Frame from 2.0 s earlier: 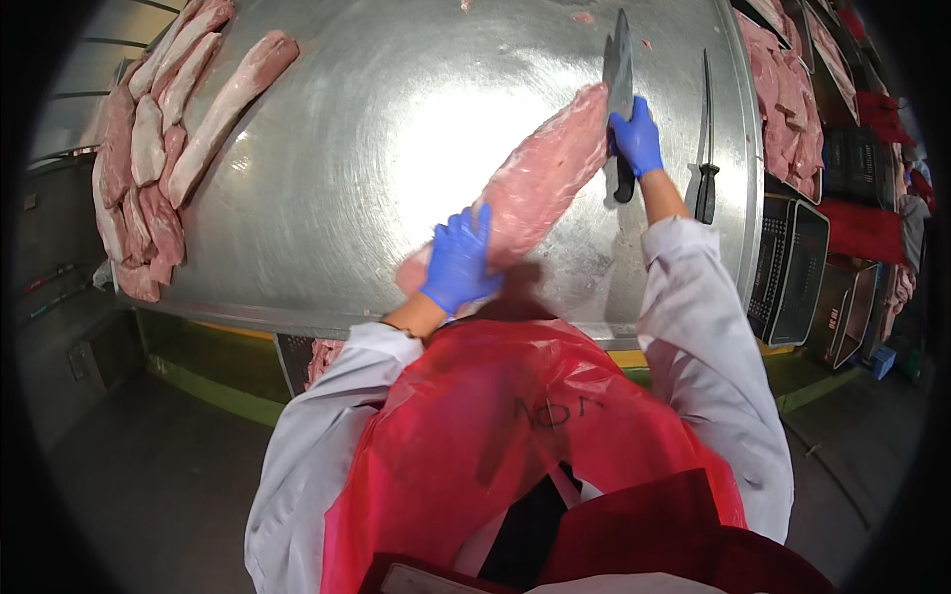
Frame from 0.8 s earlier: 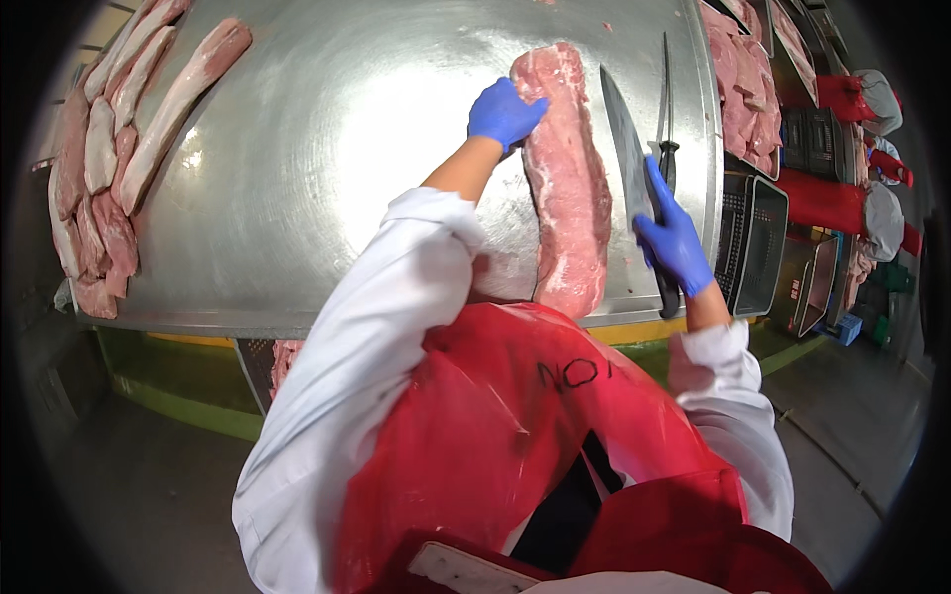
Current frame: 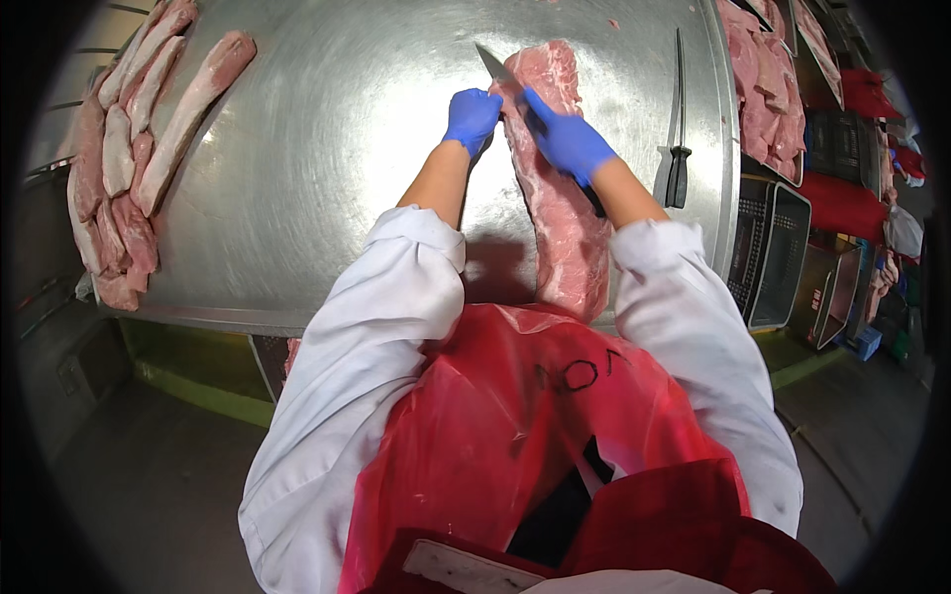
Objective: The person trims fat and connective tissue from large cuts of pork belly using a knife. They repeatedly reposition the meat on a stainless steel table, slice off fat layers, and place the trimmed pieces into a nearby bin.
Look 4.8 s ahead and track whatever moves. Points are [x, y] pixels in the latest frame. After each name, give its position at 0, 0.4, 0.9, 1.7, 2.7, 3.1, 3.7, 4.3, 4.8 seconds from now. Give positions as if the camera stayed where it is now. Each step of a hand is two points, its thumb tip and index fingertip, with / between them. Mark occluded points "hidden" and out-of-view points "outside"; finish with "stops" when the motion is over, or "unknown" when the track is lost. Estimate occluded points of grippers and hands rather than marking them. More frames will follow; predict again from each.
large pork loin: [562, 186] [560, 186] [554, 188] [536, 185] [518, 252] [506, 231] [501, 206] [519, 232] [491, 162]
black-handled butcher knife: [535, 122] [565, 172] [575, 190] [548, 226] [592, 309] [560, 324] [509, 253] [477, 320] [629, 247]
long strip of pork trimming: hidden hidden hidden [518, 185] [432, 454] hidden hidden hidden hidden
small fatty pork scrap: hidden hidden hidden hidden hidden [457, 300] [459, 296] [437, 364] hidden
left hand: [498, 101]/[496, 112] [491, 91]/[483, 96] [505, 86]/[499, 87] [503, 41]/[499, 56] [240, 512]/[250, 498] unknown
right hand: [543, 140]/[534, 93] [559, 173]/[541, 130] [568, 193]/[540, 154] [574, 234]/[530, 205] [610, 321]/[572, 285] [582, 334]/[541, 299] [514, 271]/[500, 219] [493, 333]/[441, 308] [638, 251]/[636, 196]

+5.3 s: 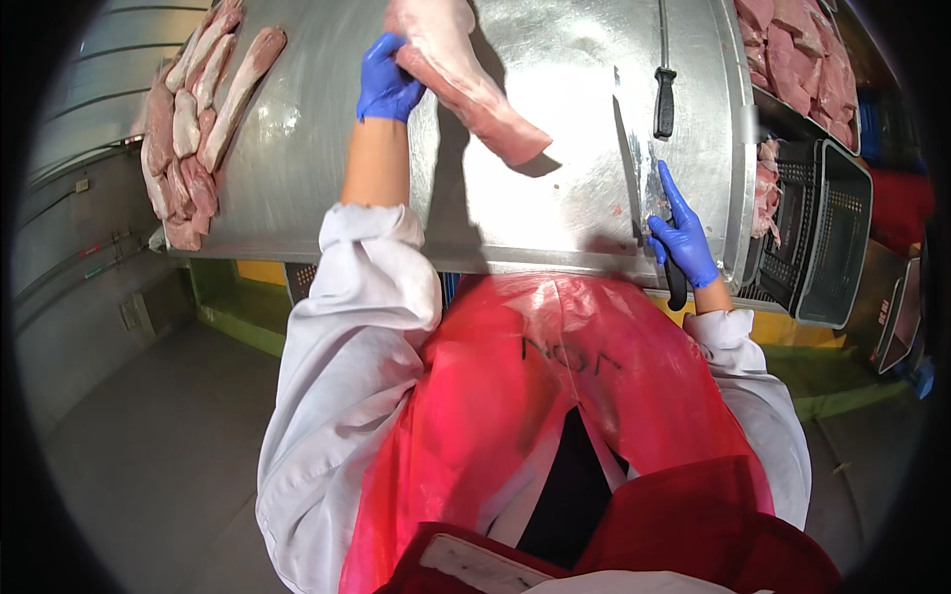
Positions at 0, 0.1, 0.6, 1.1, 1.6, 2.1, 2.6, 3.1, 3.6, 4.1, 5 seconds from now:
large pork loin: [446, 52] [437, 50] [492, 118] [474, 112] [498, 121] [498, 121] [498, 121] [498, 121] [473, 96] [458, 131] [433, 117]
black-handled butcher knife: [652, 200] [659, 186] [673, 170] [607, 115] [549, 25] [544, 62] [529, 145] [528, 189] [632, 290] [700, 229] [628, 190]
thin strip of pork trimming: hidden hidden hidden hidden hidden hidden hidden hidden [519, 39] [506, 112] [360, 224]
left hand: [396, 38]/[416, 24] [388, 57]/[404, 34] [525, 141]/[518, 88] [477, 120]/[441, 85] [506, 59]/[494, 20] [505, 52]/[486, 13] [503, 47]/[480, 10] [496, 109]/[487, 66] [483, 96]/[445, 61] [408, 99]/[409, 95] [336, 196]/[327, 193]
right hand: [652, 220]/[663, 166] [658, 212]/[673, 158] [661, 195]/[672, 173] [597, 133]/[621, 92] [545, 29]/outside [531, 52]/[540, 14] [524, 136]/[533, 90] [518, 191]/[529, 144] [628, 326]/[647, 271] [695, 264]/[716, 211] [628, 215]/[644, 161]

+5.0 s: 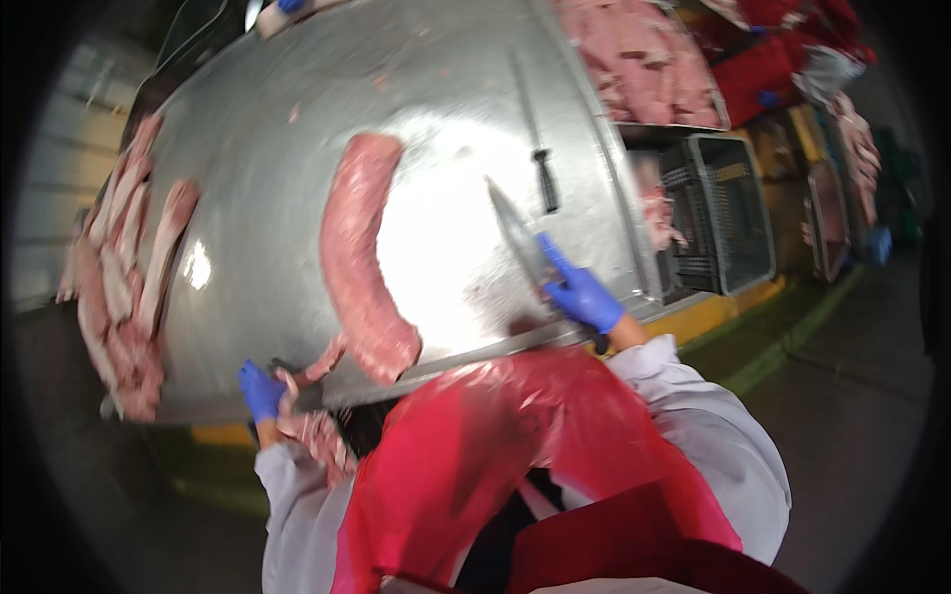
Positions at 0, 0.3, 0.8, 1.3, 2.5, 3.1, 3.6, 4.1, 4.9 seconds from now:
large pork loin: [352, 252] [362, 250] [357, 252] [345, 271] [343, 247] [418, 230] [400, 221] [397, 220] [410, 226]
black-handled butcher knife: [541, 267] [469, 263] [357, 299] [399, 346] [540, 288] [605, 283] [590, 280] [524, 272] [483, 286]
ragged pork end piece: hidden hidden [365, 349] [360, 376] hidden hidden hidden hidden hidden
left hand: [285, 346]/[275, 345] [383, 315]/[345, 281] [346, 341]/[339, 332] [326, 370]/[317, 359] [339, 262]/[343, 258] [474, 278]/[469, 261] [474, 209]/[472, 207] [467, 202]/[465, 200] [461, 169]/[460, 171]
right hand: [548, 288]/[546, 238] [482, 283]/[472, 231] [362, 309]/[339, 272] [400, 349]/[362, 344] [560, 313]/[541, 265] [605, 311]/[616, 265] [587, 290]/[592, 246] [529, 285]/[522, 240] [476, 288]/[469, 242]

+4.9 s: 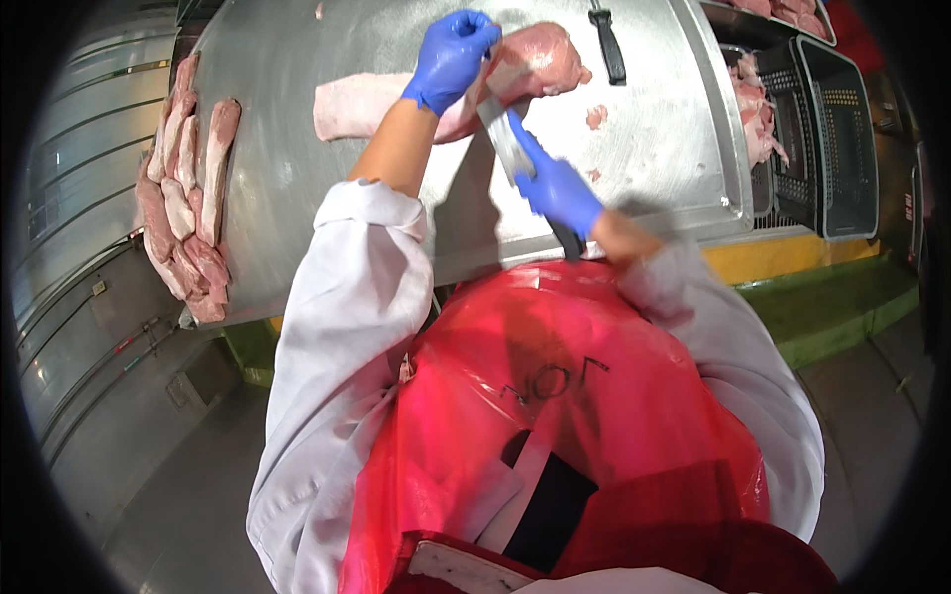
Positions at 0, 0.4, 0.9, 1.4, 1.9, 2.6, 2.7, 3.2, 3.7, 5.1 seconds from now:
large pork loin: [453, 101] [463, 83] [432, 111] [409, 106] [409, 106] [404, 108] [415, 106] [415, 107] [416, 105] [431, 92]
black-handled butcher knife: [528, 166] [479, 135] [433, 218] [546, 115] [536, 47] [521, 29] [530, 79] [513, 75] [512, 200] [494, 115]
short flap of pork fat: [484, 71] [473, 45] [364, 102] [216, 231] [707, 34] hidden hidden hidden hidden hidden
left hand: [493, 33]/[493, 35] [464, 25]/[461, 16] [255, 23]/[264, 18] [176, 252]/[175, 236] [418, 31]/outside [404, 122]/[392, 104] [412, 110]/[405, 98] [412, 99]/[407, 89] [413, 96]/[408, 88] [425, 38]/[419, 50]
right hand: [518, 169]/[512, 115] [473, 134]/[475, 80] [434, 191]/[418, 143] [545, 142]/[552, 90] [549, 123]/[556, 83] [519, 29]/outside [523, 89]/[534, 38] [511, 101]/[526, 51] [521, 210]/[530, 154] [483, 114]/[465, 67]

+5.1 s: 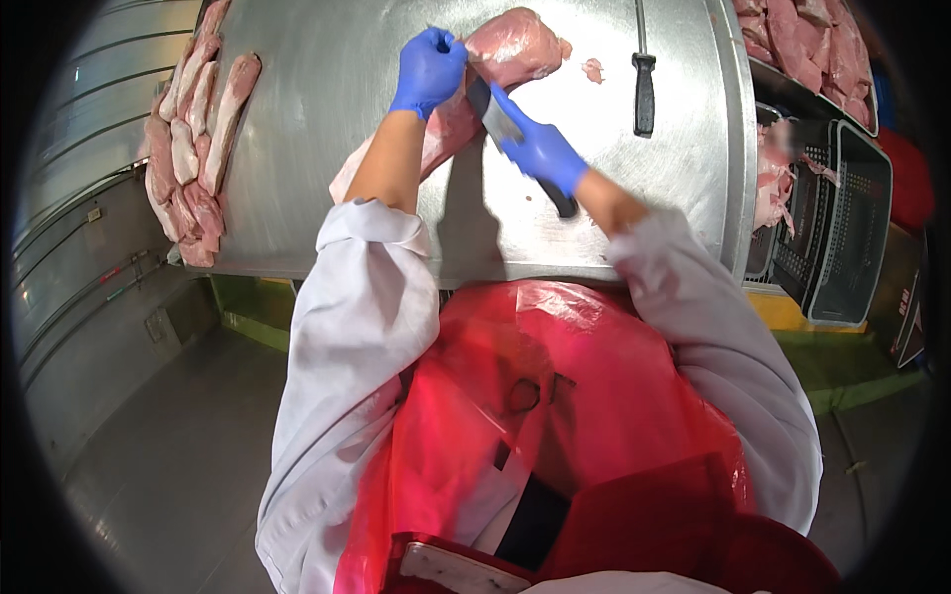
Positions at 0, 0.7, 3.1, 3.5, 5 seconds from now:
large pork loin: [453, 107] [437, 102] hidden [254, 261] [408, 118]
black-handled butcher knife: [513, 137] [506, 171] [379, 210] [354, 187] [539, 122]
long layer of pork fat: [464, 62] [426, 84] hidden [249, 243] hidden
left hand: [460, 41]/[452, 51] [409, 27]/[419, 42] unknown
right hand: [501, 134]/[494, 81] [493, 168]/[481, 123] [376, 211]/[355, 172] [351, 196]/[332, 160] [539, 129]/[538, 79]

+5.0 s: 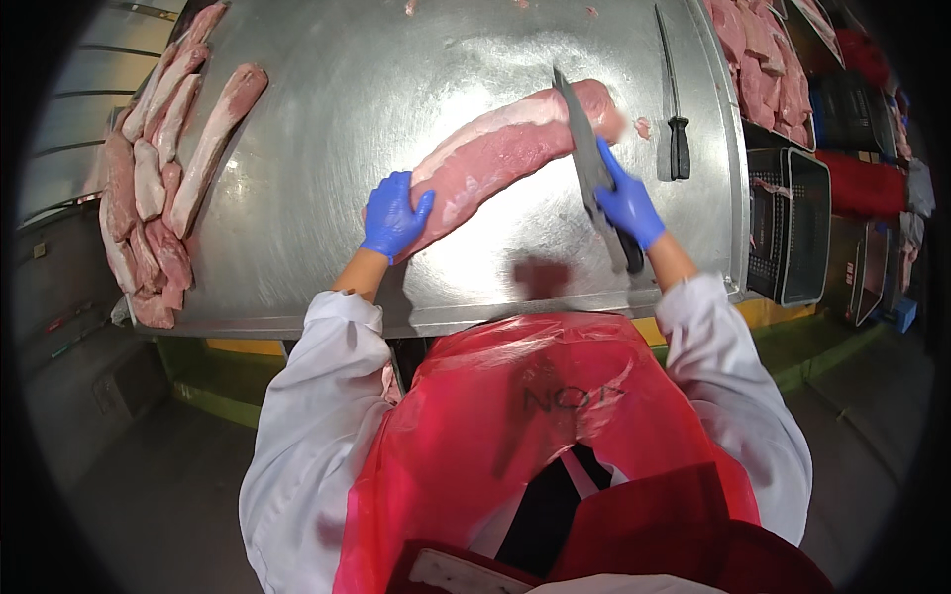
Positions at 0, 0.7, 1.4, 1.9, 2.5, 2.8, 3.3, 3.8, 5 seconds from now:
large pork loin: [487, 153] [505, 186] [499, 177] [498, 184] [493, 190] [492, 196] [492, 198] [482, 206] [467, 215]
black-handled butcher knife: [596, 166] [611, 265] [539, 138] [560, 188] [522, 143] [523, 150] [536, 227] [504, 204] [600, 214]
narrow strip of white fat: [483, 126] [483, 126] [510, 127] [525, 128] [507, 125] [491, 138] [468, 151] [454, 181] hidden
left hand: [430, 196]/[411, 180] [486, 218]/[459, 209] [497, 115]/[497, 120] [496, 106]/[491, 116] [497, 89]/[492, 96] [506, 82]/[505, 88] [493, 69]/[498, 78] [465, 58]/[475, 73] [374, 295]/[332, 280]
right hand: [598, 173]/[594, 128] [622, 272]/[618, 214] [551, 152]/[537, 110] [557, 178]/[546, 135] [522, 161]/[516, 113] [509, 141]/[512, 96] [535, 225]/[524, 174] [508, 208]/[490, 161] [622, 234]/[587, 189]

